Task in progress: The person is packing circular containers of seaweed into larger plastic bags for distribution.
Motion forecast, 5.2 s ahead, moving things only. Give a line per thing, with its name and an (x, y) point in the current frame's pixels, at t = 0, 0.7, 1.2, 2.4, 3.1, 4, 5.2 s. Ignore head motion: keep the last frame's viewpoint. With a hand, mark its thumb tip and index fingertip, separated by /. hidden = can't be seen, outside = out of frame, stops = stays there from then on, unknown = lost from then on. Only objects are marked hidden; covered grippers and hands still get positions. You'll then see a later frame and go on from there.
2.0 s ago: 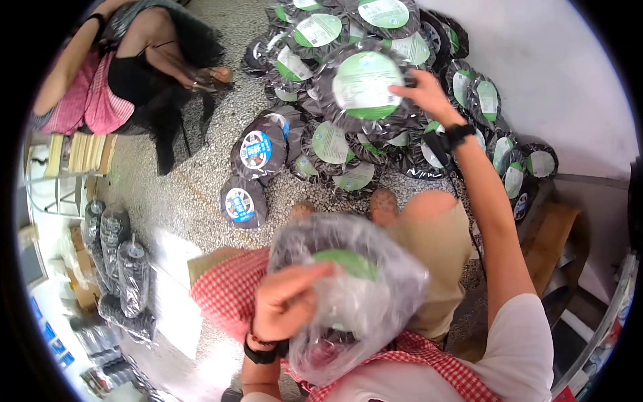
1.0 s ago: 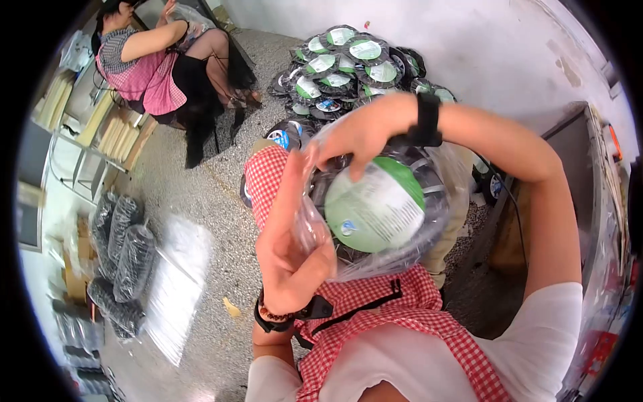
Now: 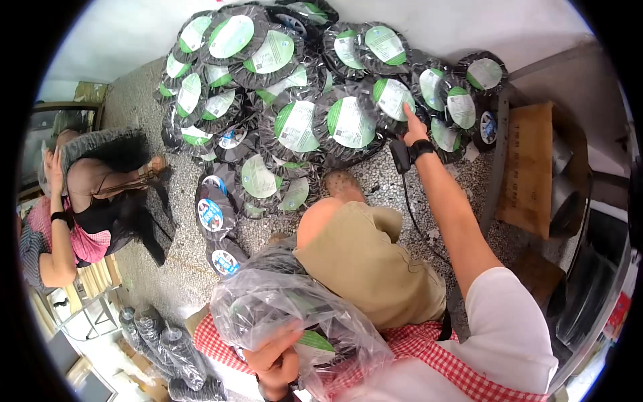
clear plastic bag of seaweed packs: (296, 322) (269, 293) (246, 359) outside outside outside (279, 367)
round wrapped seaweed pack: (299, 337) (274, 319) (244, 374) hidden hidden hidden hidden
round wrapped seaweed pack: (392, 99) (339, 141) (285, 136) outside outside outside outside
round wrapped seaweed pack: hidden hidden hidden hidden hidden outside (439, 96)
left hand: (285, 348)/(298, 330) (262, 330)/(269, 314) (234, 395)/(226, 395) outside outside outside (243, 401)/(221, 394)
right hand: (407, 101)/(407, 114) (357, 130)/(358, 110) (316, 120)/(328, 103) outside (332, 380)/(305, 371) outside (466, 139)/(448, 113)

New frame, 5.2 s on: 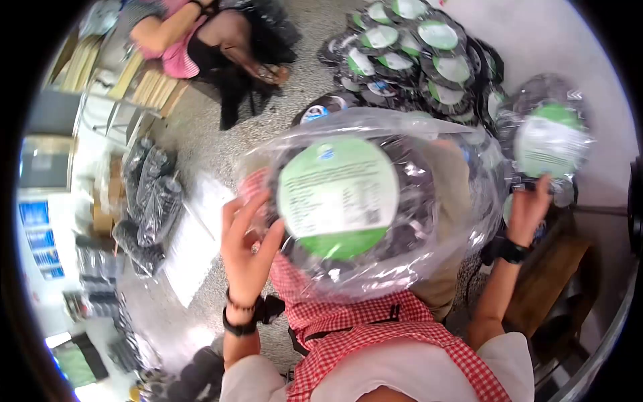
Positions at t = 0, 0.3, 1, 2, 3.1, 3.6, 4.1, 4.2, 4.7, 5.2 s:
clear plastic bag of seaweed packs: (372, 206) (316, 263) (314, 281) (382, 238) (349, 237) (324, 244) (301, 236) (300, 242) (286, 271) (299, 260)
round wrapped seaweed pack: (547, 139) (268, 343) (278, 337) (360, 253) (345, 270) (309, 278) (294, 279) (291, 280) (275, 308) (294, 305)
left hand: (277, 224)/(269, 197) (238, 230)/(226, 197) (297, 324)/(284, 312) (349, 294)/(382, 275) (348, 237)/(348, 214) (289, 222)/(313, 199) (313, 234)/(323, 218) (313, 231)/(322, 220) (312, 289)/(311, 271) (326, 286)/(316, 262)
right hand: (546, 173)/(542, 159) (416, 303)/(381, 300) (341, 316)/(310, 306) (440, 296)/(470, 191) (389, 237)/(395, 202) (376, 224)/(370, 208) (337, 226)/(344, 192) (328, 235)/(330, 199) (317, 280)/(308, 270) (328, 292)/(342, 279)

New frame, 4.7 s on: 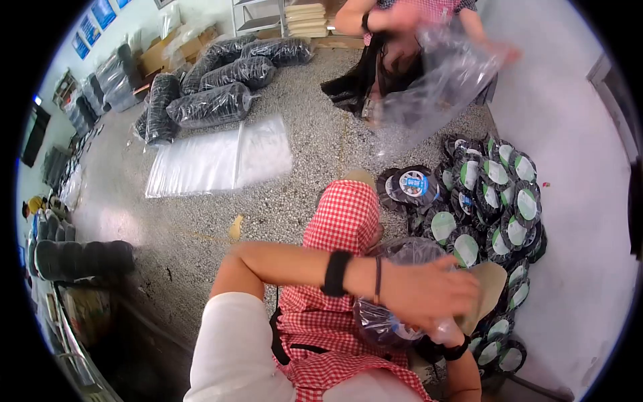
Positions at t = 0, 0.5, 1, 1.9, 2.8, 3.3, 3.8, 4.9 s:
clear plastic bag of seaweed packs: (402, 291) (423, 291) (440, 300) (433, 294) (430, 294) (433, 289) (363, 177) (214, 106)
round wrapped seaweed pack: (404, 320) (427, 324) (458, 307) (449, 308) (452, 308) (448, 296) hidden hidden
left hand: (437, 319)/(445, 306) (431, 321)/(452, 302) (449, 313)/(457, 304) (422, 340)/(422, 334) (423, 328)/(446, 316) (421, 293)/(430, 289) (326, 190)/(325, 172) (338, 187)/(330, 183)
right hand: (418, 313)/(415, 302) (429, 326)/(440, 322) (462, 319)/(465, 322) (426, 332)/(428, 331) (439, 334)/(442, 337) (452, 323)/(452, 318) (392, 226)/(398, 202) (364, 200)/(362, 200)

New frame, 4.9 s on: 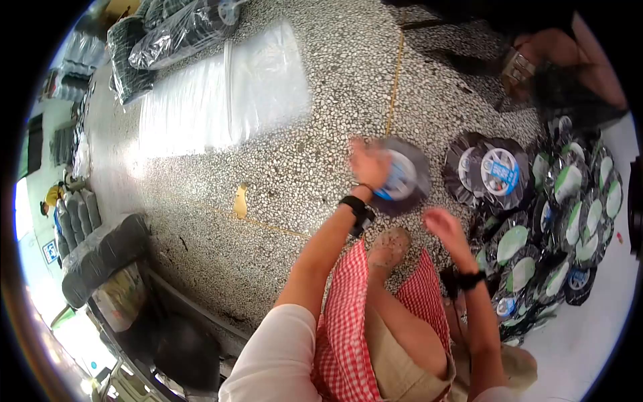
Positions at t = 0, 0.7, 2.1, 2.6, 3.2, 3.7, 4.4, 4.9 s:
round wrapped seaweed pack with blue label: (394, 176) (450, 227) stops
stack of flat clear plastic bags: (241, 92) (236, 93) (363, 124) (384, 151) stops
empty clear plastic bag: hidden hidden hidden hidden (459, 358) (479, 365) (394, 189) (437, 208)
round wrapped seaweed pack: (512, 244) (512, 244) (512, 244) (512, 244) (512, 244) (512, 244) (502, 231) (489, 264)
left hand: (387, 152)/(374, 140) (284, 110)/(266, 100) (320, 100)/(324, 97) unknown
right hand: (428, 220)/(425, 210) (421, 265)/(424, 254) (436, 295)/(441, 286) (511, 369)/(503, 345) (500, 367)/(491, 368) (450, 384)/(456, 381) (510, 259)/(504, 250) (527, 277)/(529, 278)

